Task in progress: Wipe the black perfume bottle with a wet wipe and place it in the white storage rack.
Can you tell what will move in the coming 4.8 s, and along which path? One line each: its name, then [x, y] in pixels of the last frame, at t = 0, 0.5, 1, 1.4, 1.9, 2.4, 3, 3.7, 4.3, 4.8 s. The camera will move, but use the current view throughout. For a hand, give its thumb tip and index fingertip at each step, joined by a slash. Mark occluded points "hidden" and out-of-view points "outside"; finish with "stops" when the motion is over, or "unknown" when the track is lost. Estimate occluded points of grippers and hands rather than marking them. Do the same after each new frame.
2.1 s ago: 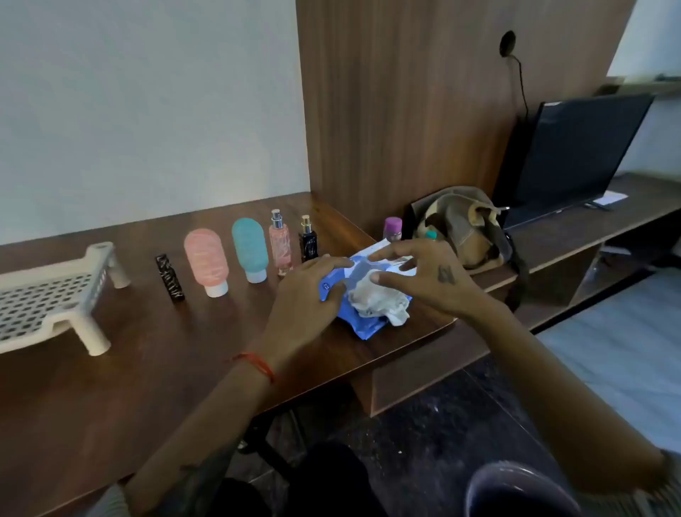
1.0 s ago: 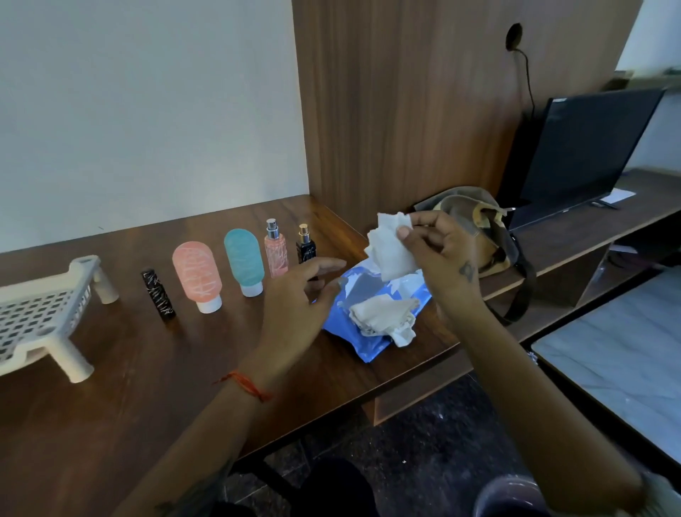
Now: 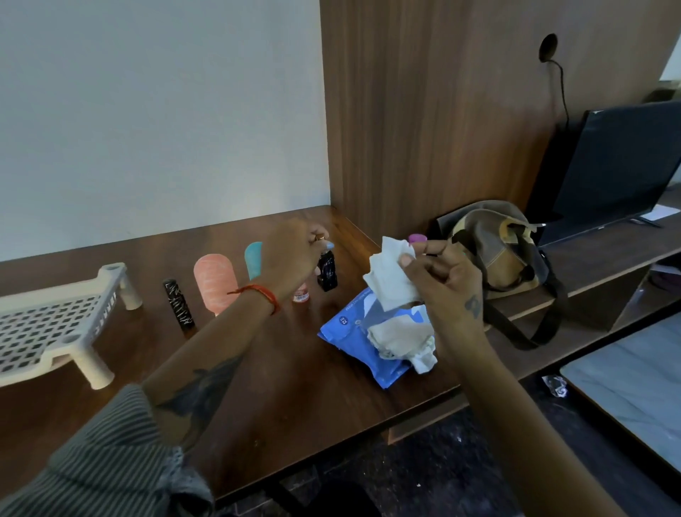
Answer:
black perfume bottle with gold sprayer: [327, 269] [242, 329] [236, 335] [246, 339] [242, 338] [241, 337] [242, 351] [244, 341] [242, 330] [240, 331]
white wet wipe: [390, 274] [267, 295] [243, 316] [238, 312] [240, 310] [254, 322] [233, 333] [244, 326] [240, 366] [243, 360]
left hand: [324, 239]/[327, 239] [243, 291]/[244, 280] [233, 296]/[237, 284] [230, 298]/[235, 285] [228, 295]/[230, 279] [232, 296]/[235, 281] [235, 298]/[237, 281] stops
right hand: [403, 254]/[410, 246] [282, 283]/[271, 276] [247, 318]/[239, 316] [249, 316]/[242, 312] [250, 321]/[239, 317] [261, 314]/[250, 304] [245, 338]/[233, 340] [254, 329]/[245, 328] [247, 365]/[239, 369] [249, 358]/[242, 357]

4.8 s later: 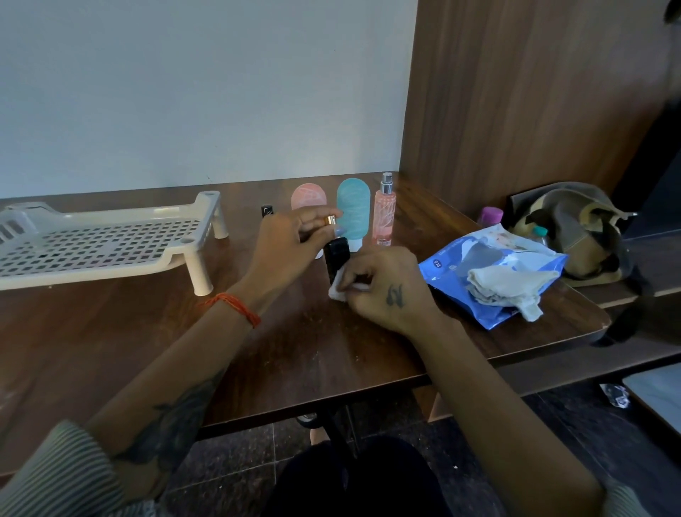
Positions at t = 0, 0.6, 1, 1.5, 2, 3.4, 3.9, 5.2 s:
black perfume bottle with gold sprayer: [337, 258] [339, 266] [336, 264] [335, 274] [334, 266] [331, 269] [328, 269] [325, 259]
white wet wipe: [338, 286] [347, 244] [345, 267] [339, 257] [348, 239] [353, 247] [339, 256] [331, 284]
left hand: [339, 227]/[339, 208] [337, 226]/[341, 211] [336, 231]/[339, 216] [340, 231]/[339, 215] [336, 230]/[338, 216] [338, 241]/[343, 218] [334, 233]/[339, 217] [326, 230]/[331, 218]
right hand: [344, 285]/[338, 282] [354, 246]/[352, 240] [355, 263]/[351, 261] [343, 262]/[337, 256] [357, 245]/[350, 238] [355, 244]/[359, 235] [351, 254]/[342, 250] [342, 289]/[331, 294]

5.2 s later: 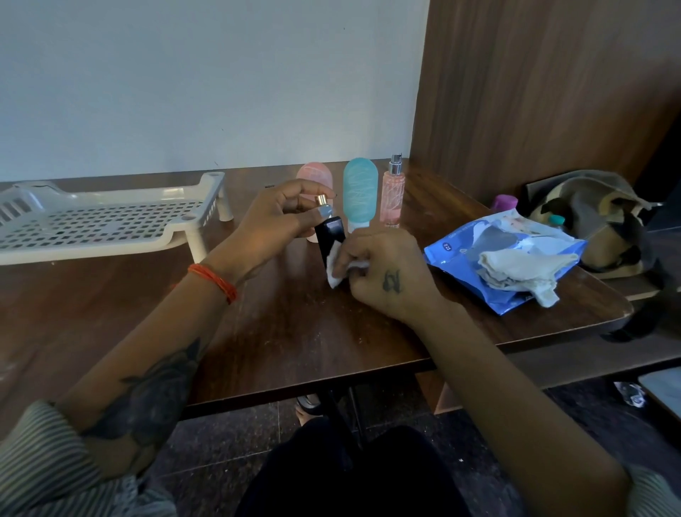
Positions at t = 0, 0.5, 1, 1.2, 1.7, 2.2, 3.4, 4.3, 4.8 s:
white wet wipe: [335, 264] [339, 261] [343, 221] [343, 227] [350, 225] [348, 210] [347, 216] [329, 233] [324, 229]
left hand: [331, 209]/[337, 196] [333, 212]/[335, 194] [329, 210]/[339, 192] [334, 204]/[338, 192] [335, 206]/[342, 189] [329, 207]/[343, 190] [328, 203]/[329, 187] [326, 203]/[326, 190] [327, 201]/[327, 182]
right hand: [347, 270]/[335, 275] [350, 261]/[335, 258] [357, 223]/[342, 223] [353, 216]/[337, 221] [360, 214]/[349, 205] [362, 210]/[351, 199] [366, 216]/[349, 203] [347, 241]/[328, 229] [345, 238]/[324, 224]

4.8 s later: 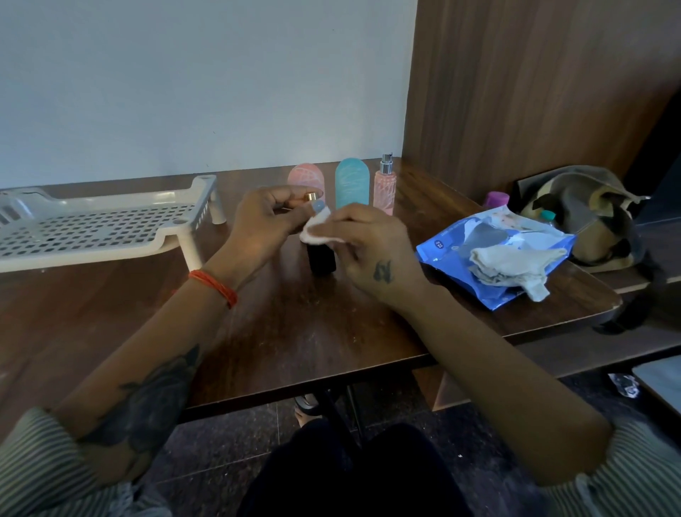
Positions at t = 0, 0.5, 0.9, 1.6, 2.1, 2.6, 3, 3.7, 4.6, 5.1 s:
white wet wipe: [316, 229] [328, 219] [325, 239] [330, 263] [331, 222] [347, 215] [336, 229] [332, 235] [320, 272] [323, 272]
left hand: [318, 202]/[318, 183] [320, 207]/[325, 185] [325, 211]/[329, 194] [327, 208]/[331, 186] [323, 209]/[335, 191] [323, 207]/[338, 190] [330, 213]/[339, 189] [333, 216]/[338, 194] [322, 206]/[322, 188] [323, 206]/[321, 186]
right hand: [338, 238]/[316, 225] [346, 224]/[331, 219] [342, 244]/[326, 241] [346, 260]/[333, 260] [349, 224]/[338, 217] [360, 212]/[349, 200] [345, 226]/[339, 223] [346, 228]/[336, 231] [326, 268]/[322, 262] [337, 270]/[327, 270]

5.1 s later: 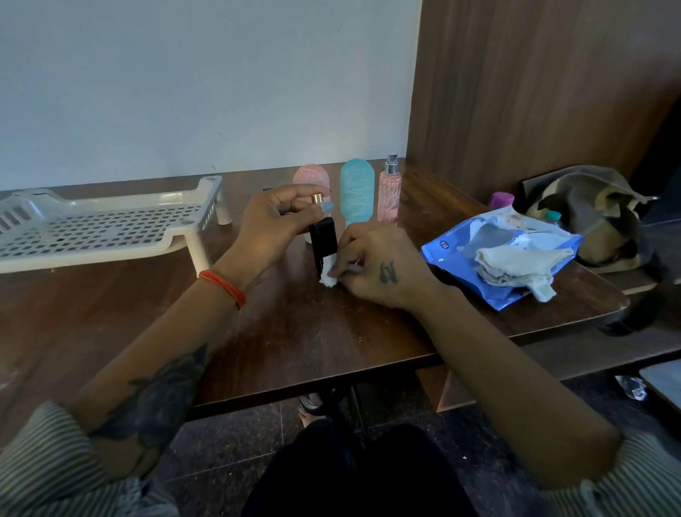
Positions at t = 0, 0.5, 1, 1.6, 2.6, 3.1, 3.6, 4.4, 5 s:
white wet wipe: [329, 272] [324, 274] [333, 273] [345, 214] [330, 226] [322, 229] [334, 234] [352, 210] [339, 228]
left hand: [328, 207]/[326, 187] [330, 206]/[329, 187] [332, 208]/[331, 190] [329, 214]/[336, 184] [331, 210]/[339, 190] [329, 209]/[338, 188] [334, 213]/[342, 194] stops
right hand: [342, 270]/[333, 270] [335, 277]/[327, 272] [345, 272]/[336, 270] [358, 221]/[351, 215] [346, 234]/[337, 232] [340, 237]/[330, 230] [347, 238]/[339, 241] [364, 212]/[354, 204] [347, 227]/[341, 226]

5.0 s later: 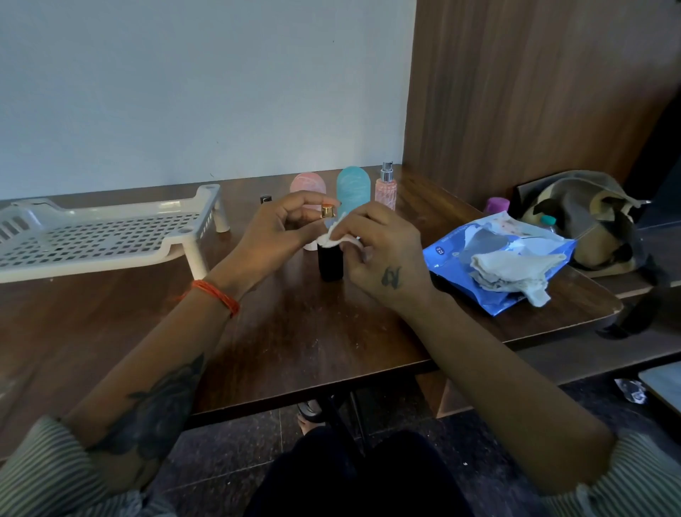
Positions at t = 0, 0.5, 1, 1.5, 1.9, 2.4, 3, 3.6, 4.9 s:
black perfume bottle with gold sprayer: [330, 255] [320, 212] [321, 217] [332, 250] [332, 259] [335, 251] [334, 250] [332, 251] [179, 205]
white wet wipe: [335, 236] [347, 247] [338, 261] [338, 200] [318, 216] [313, 209] [366, 219] [373, 267] [373, 267]
left hand: [332, 223]/[339, 200] [295, 189]/[300, 174] [302, 190]/[308, 172] [333, 220]/[335, 202] [331, 242]/[330, 194] [346, 243]/[324, 186] [342, 242]/[323, 181] [349, 245]/[323, 180] [146, 158]/[164, 166]
right hand: [344, 234]/[338, 233] [351, 239]/[354, 231] [340, 255]/[340, 244] [349, 199]/[338, 193] [349, 253]/[328, 226] [336, 195]/[312, 207] [378, 215]/[364, 203] [331, 208]/[333, 215] [165, 165]/[159, 164]

